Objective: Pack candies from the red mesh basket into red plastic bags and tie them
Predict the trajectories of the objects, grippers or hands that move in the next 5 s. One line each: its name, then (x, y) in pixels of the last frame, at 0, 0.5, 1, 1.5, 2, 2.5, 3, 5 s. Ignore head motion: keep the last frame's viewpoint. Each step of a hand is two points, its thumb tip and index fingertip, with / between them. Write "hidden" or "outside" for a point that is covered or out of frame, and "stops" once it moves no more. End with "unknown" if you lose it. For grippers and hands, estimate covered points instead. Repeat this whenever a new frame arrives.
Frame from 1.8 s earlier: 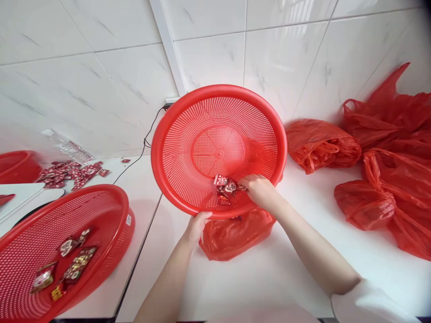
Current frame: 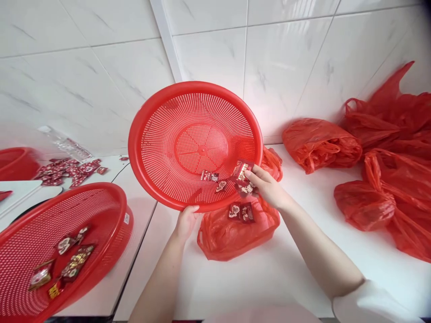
red mesh basket: (197, 147) (196, 147) (204, 144) (215, 150) (201, 149) (232, 157) (189, 150) (42, 274)
large dark red snack packet: (244, 179) (258, 226) stops
red candy with white label: (221, 186) (221, 186) (227, 187) (233, 198) (244, 213) (244, 213) (244, 213) hidden
pink and white candy packet: (209, 176) (209, 176) (209, 176) (209, 176) (209, 176) (228, 199) (251, 223) hidden
left hand: (200, 205)/(207, 198) (199, 205)/(206, 197) (207, 210)/(211, 203) (207, 208)/(212, 203) (202, 206)/(209, 201) (209, 212)/(216, 207) (197, 202)/(208, 200) unknown
right hand: (245, 172)/(236, 172) (243, 206)/(238, 205) (235, 195)/(230, 188) (236, 203)/(231, 201) (234, 197)/(240, 203) (228, 200)/(224, 203) (239, 179)/(240, 189) (149, 230)/(158, 234)

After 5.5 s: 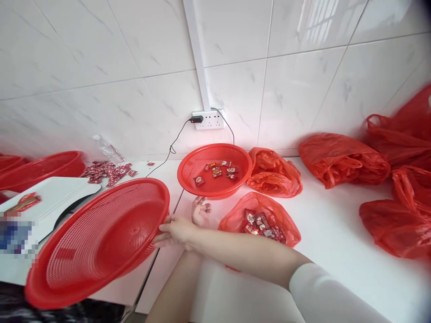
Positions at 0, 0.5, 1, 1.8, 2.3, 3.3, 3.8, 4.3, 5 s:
red mesh basket: (101, 240) (113, 221) stops
red plastic bag: (260, 226) (258, 230) (257, 233) (279, 227) (274, 218) (268, 212) (269, 203) (281, 188) (277, 213)
right hand: (154, 227)/(157, 223) (230, 230)/(227, 233) (276, 211)/(273, 209) (277, 192)/(264, 169) (287, 174)/(282, 172) (267, 201)/(257, 177) (289, 170)/(291, 177) (393, 143)/(353, 152) (279, 207)/(266, 200)

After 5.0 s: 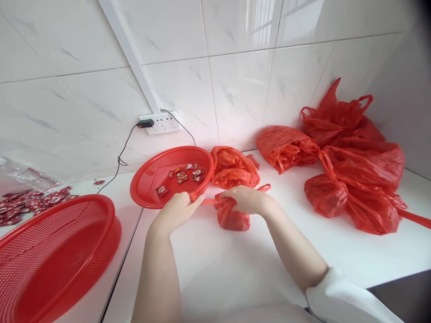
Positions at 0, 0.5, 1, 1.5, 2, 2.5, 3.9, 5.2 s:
red plastic bag: (233, 213) (289, 205) outside (421, 183) stops
red plastic bag: hidden hidden hidden hidden hidden hidden (221, 176) (217, 218)
large stuffed red plastic bag: (365, 164) (365, 164) (365, 164) (361, 161) (334, 98) (320, 112) stops

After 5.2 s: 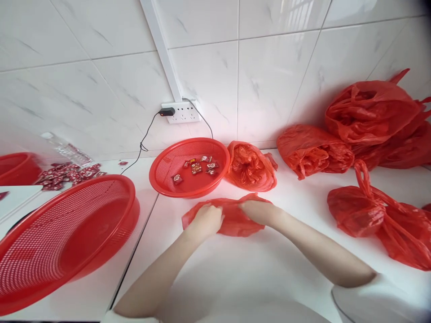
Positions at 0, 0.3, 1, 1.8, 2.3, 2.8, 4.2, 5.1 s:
red mesh basket: (189, 167) (189, 167) (189, 167) (187, 167) (192, 154) (221, 159) (213, 157) (213, 158)
large dark brown snack packet: (196, 168) (196, 168) (196, 168) (196, 168) (196, 168) hidden (249, 181) (254, 181)
left hand: (221, 216)/(221, 219) (217, 231)/(216, 217) (221, 225)/(220, 210) (202, 202)/(204, 198) (208, 206)/(210, 195) (214, 214)/(219, 206) (207, 210)/(214, 207) (208, 210)/(214, 207)

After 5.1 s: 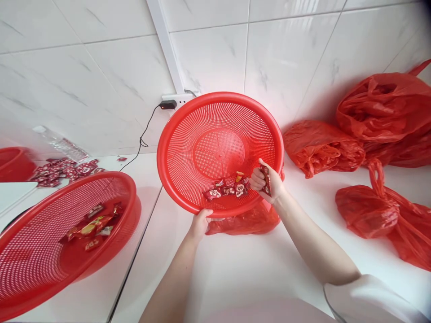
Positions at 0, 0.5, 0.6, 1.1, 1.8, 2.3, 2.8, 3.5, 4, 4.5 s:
red mesh basket: (220, 154) (213, 154) (208, 153) (179, 149) (231, 156) (197, 149) (186, 147) (208, 150) (185, 148) (193, 149)
large dark brown snack packet: (265, 180) (264, 191) (261, 188) (252, 206) (248, 213) (245, 219) stops
red candy with white label: (213, 194) (213, 194) (213, 194) (213, 194) (219, 198) (234, 191) (220, 232) stops
red candy with white label: hidden hidden hidden hidden hidden (213, 184) (213, 184) (223, 207) (237, 186) (241, 200)
left hand: (213, 210)/(219, 206) (212, 208)/(217, 201) (211, 206)/(216, 199) (198, 201)/(203, 197) (224, 215)/(227, 205) (207, 205)/(213, 197) (201, 203)/(203, 197) (212, 207)/(217, 200) (201, 203)/(204, 195) (205, 204)/(210, 198)
right hand: (259, 156)/(265, 178) (259, 158)/(269, 182) (253, 162)/(261, 186) (238, 185)/(243, 194) (224, 204)/(214, 196) (230, 187)/(229, 192) (233, 191)/(227, 192) (227, 213)/(218, 208) (238, 185)/(234, 185) (230, 199)/(232, 200)

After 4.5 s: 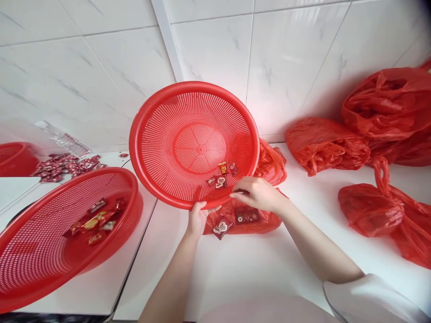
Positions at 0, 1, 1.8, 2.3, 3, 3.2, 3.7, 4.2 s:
red mesh basket: (195, 145) (197, 150) (198, 151) (198, 151) (190, 146) (216, 148) (198, 148) (193, 146)
red candy with white label: (243, 196) (248, 216) stops
pink and white candy packet: (233, 169) (234, 189) (249, 184) (250, 189) (230, 214) stops
red candy with white label: (220, 182) (220, 182) (220, 182) (220, 182) (220, 182) (220, 182) (226, 198) (236, 212)
left hand: (206, 200)/(212, 195) (208, 200)/(214, 196) (208, 200)/(213, 196) (207, 200)/(211, 198) (207, 200)/(210, 195) (216, 204)/(219, 196) (209, 200)/(215, 194) (205, 199)/(208, 195)
right hand: (233, 196)/(234, 197) (233, 195)/(230, 192) (243, 186)/(258, 196) (246, 187)/(263, 198) (236, 189)/(229, 189) (227, 200)/(223, 182) (228, 202)/(227, 201) (250, 195)/(240, 199)

